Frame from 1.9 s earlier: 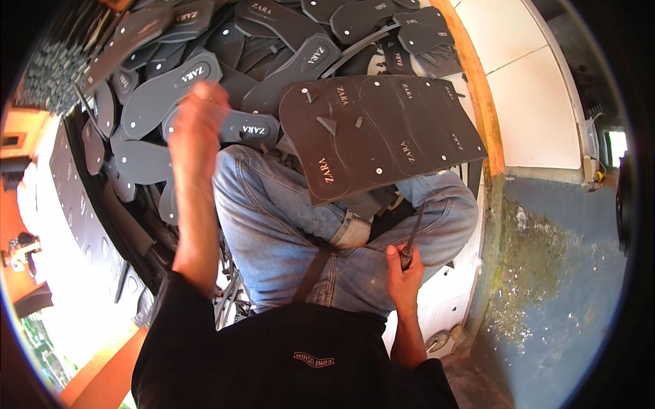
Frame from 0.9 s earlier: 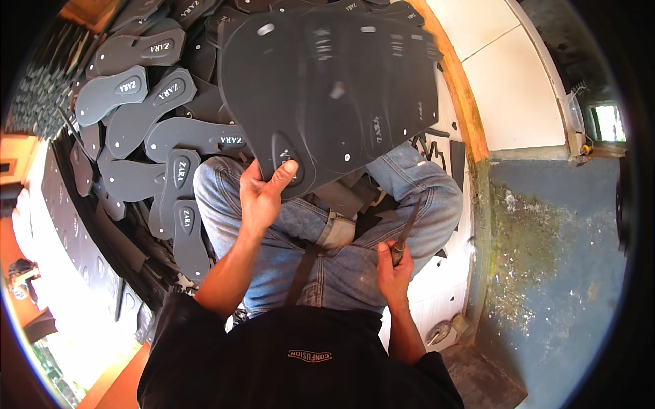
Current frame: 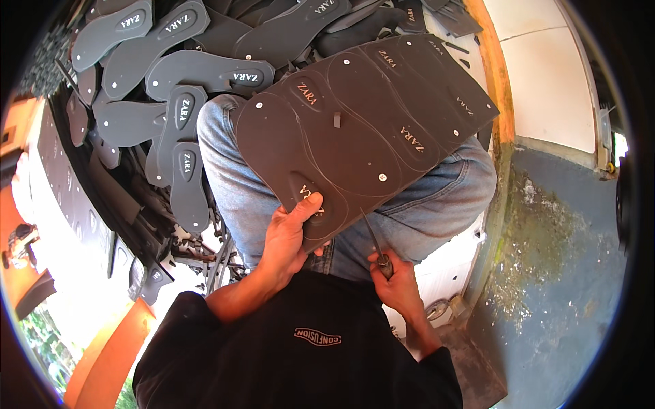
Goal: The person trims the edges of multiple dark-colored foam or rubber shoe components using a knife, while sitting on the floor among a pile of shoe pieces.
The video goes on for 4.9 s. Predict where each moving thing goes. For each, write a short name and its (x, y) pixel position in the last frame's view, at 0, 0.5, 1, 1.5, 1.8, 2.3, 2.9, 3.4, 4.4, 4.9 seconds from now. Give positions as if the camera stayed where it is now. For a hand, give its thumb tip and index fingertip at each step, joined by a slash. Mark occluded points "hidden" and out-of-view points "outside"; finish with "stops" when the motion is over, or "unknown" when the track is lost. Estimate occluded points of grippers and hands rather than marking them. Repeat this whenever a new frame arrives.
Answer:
dark foam sheet with ZARA sole outlines: (358, 133) (349, 127) (343, 126) (341, 127) (341, 127) (342, 122) (343, 120) (327, 119) (364, 75) (364, 75)
narrow pointed knife with dark handle: (377, 247) (366, 239) (358, 224) (351, 218) (342, 194) (324, 151) (313, 131) (300, 110) (366, 170) (378, 208)
dark ZARA foam sole: hidden hidden hidden hidden hidden hidden hidden hidden (296, 223) (310, 232)
left hand: (315, 193)/(321, 202) (316, 197)/(317, 210) (316, 198)/(320, 213) (315, 199)/(321, 214) (316, 198)/(321, 212) (334, 191)/(338, 213) (334, 186)/(337, 208) (321, 192)/(328, 219) (288, 148)/(293, 154) (329, 164)/(322, 172)
right hand: (376, 267)/(374, 259) (368, 256)/(368, 252) (365, 237)/(369, 238) (353, 227)/(355, 221) (336, 220)/(336, 203) (323, 210)/(327, 193) (319, 180)/(322, 171) (312, 153)/(318, 149) (330, 198)/(341, 214) (369, 210)/(380, 217)

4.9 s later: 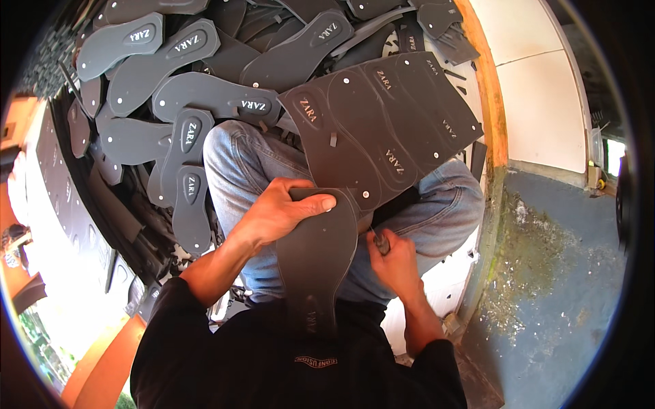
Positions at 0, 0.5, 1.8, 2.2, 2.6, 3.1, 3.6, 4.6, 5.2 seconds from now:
narrow pointed knife with dark handle: (377, 235) (430, 184) (387, 218) (366, 239) (363, 217) (415, 210) (392, 242) (387, 200) (368, 193)
dark ZARA foam sole: (315, 261) (283, 97) (301, 204) (302, 260) (309, 263) (294, 135) (324, 180) hidden hidden
left hand: (335, 198)/(327, 203) (242, 174)/(241, 155) (283, 202)/(290, 199) (303, 186)/(307, 194) (333, 201)/(331, 204) (306, 189)/(306, 180) (359, 217)/(360, 216) (168, 186)/(171, 181) (227, 274)/(222, 264)
right hand: (368, 237)/(379, 243) (400, 201)/(403, 220) (348, 254)/(353, 260) (356, 243)/(369, 253) (357, 224)/(368, 230) (395, 223)/(400, 241) (387, 252)/(394, 263) (368, 221)/(378, 234) (355, 226)/(361, 215)

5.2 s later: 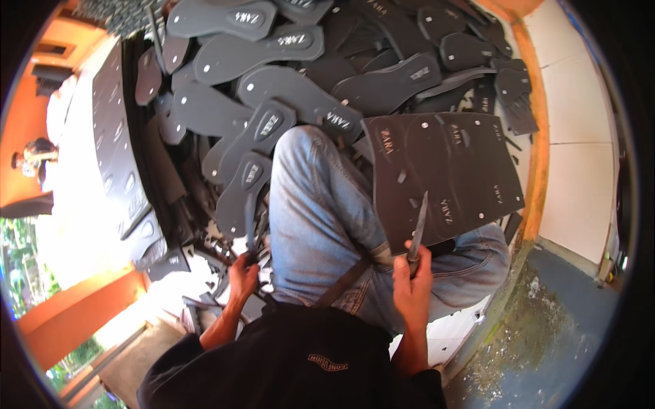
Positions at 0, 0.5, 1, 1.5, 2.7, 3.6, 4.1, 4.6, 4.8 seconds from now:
narrow pointed knife with dark handle: (419, 233) (392, 213) (414, 221) (421, 212) (415, 204) (429, 206) (423, 208) (472, 234) (479, 262)
knife with long shiny blade and black handle: (251, 237) (385, 199) (367, 176) (362, 178) (391, 169) (369, 163) (365, 167) (223, 179) (237, 200)
left hand: (254, 265)/(252, 254) (339, 226)/(339, 234) (335, 209)/(335, 210) (335, 209)/(334, 210) (357, 203)/(354, 198) (347, 201)/(347, 199) (341, 206)/(340, 204) (219, 195)/(211, 189) (324, 193)/(330, 187)
right hand: (399, 259)/(405, 250) (403, 242)/(403, 237) (413, 239)/(409, 243) (422, 235)/(416, 238) (416, 224)/(412, 230) (423, 229)/(418, 233) (416, 229)/(412, 236) (467, 254)/(455, 253) (461, 268)/(462, 265)

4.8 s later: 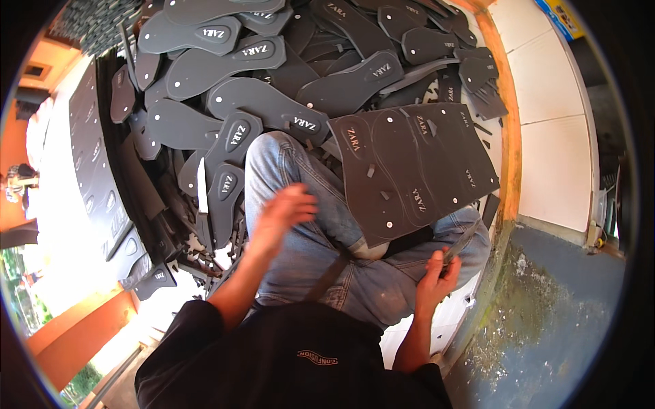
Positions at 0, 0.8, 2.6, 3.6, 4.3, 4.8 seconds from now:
dark foam sheet with ZARA sole outlines: (414, 167) (435, 145) (393, 199) (385, 198) stops
narrow pointed knife with dark handle: (458, 246) (462, 259) (373, 300) (364, 263) (348, 205) hidden
left hand: (296, 194)/(302, 189) (373, 166)/(378, 162) (343, 245)/(344, 238) stops
right hand: (440, 254)/(441, 251) (432, 265)/(436, 261) (367, 308)/(367, 302) (362, 279)/(365, 269) (355, 251)/(362, 232) (330, 224)/(340, 209)

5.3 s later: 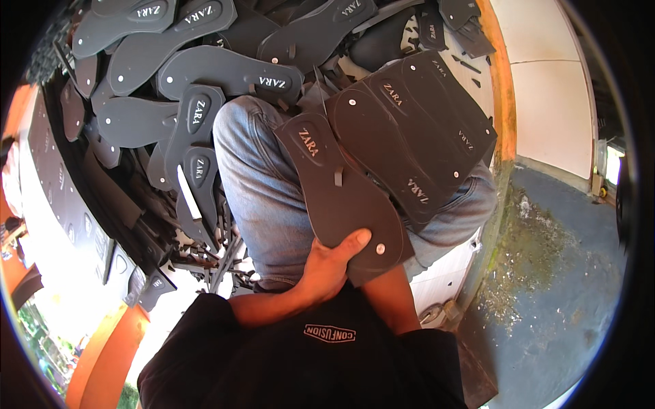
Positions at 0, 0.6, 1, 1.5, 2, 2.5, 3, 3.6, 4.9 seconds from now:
narrow pointed knife with dark handle: hidden (431, 118) (414, 217) (383, 236) (370, 150) (469, 177) (417, 225) (421, 186) (381, 175)
dark ZARA foam sole: (343, 196) (306, 192) (271, 207) (328, 252) (337, 250) (336, 145) (349, 163) (327, 179) (322, 243)
left hand: (362, 233)/(362, 218) (232, 217)/(254, 200) (226, 150)/(232, 136) (343, 192)/(340, 190) (353, 201)/(351, 191) (379, 205)/(383, 182) (379, 190)/(376, 176) (349, 219)/(347, 206) (326, 168)/(323, 167)
right hand: (312, 171)/(320, 158) (384, 129)/(383, 135) (381, 232)/(386, 242) (374, 233)/(387, 247) (360, 177)/(363, 181) (433, 173)/(425, 187) (407, 229)/(413, 248) (392, 210)/(388, 223) (370, 177)/(375, 178)

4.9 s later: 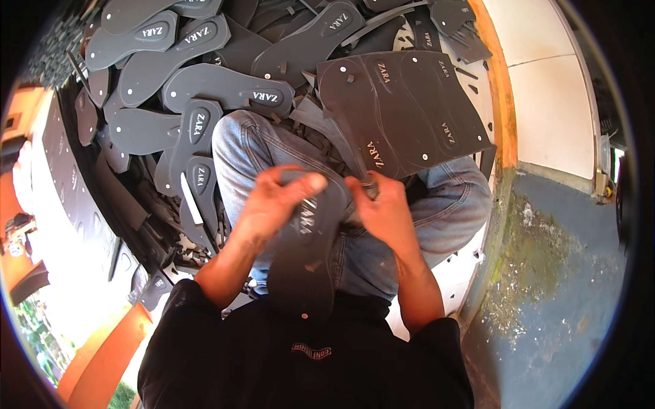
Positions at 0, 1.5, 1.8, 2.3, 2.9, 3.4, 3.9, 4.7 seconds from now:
dark foam sheet with ZARA sole outlines: (401, 112) (401, 112) (401, 112) (457, 94) (377, 143) (376, 158) (365, 160) (362, 148)
narrow pointed knife with dark handle: (366, 182) (403, 214) (407, 217) (454, 236) (393, 250) (385, 266) (365, 247) (334, 157)
dark ZARA foam sole: (307, 247) (204, 19) (186, 33) (159, 58) stops
left hand: (306, 175)/(307, 175) (257, 75)/(261, 67) (287, 107)/(291, 107) (399, 136)/(391, 119) (341, 186)/(341, 196) (333, 202)/(334, 211) (328, 210)/(330, 223) (344, 195)/(345, 219)
right hand: (354, 184)/(361, 186) (391, 225)/(397, 239) (392, 225)/(398, 241) (424, 228)/(420, 247) (380, 264)/(389, 277) (376, 272)/(383, 281) (364, 256)/(368, 261) (334, 211)/(339, 197)

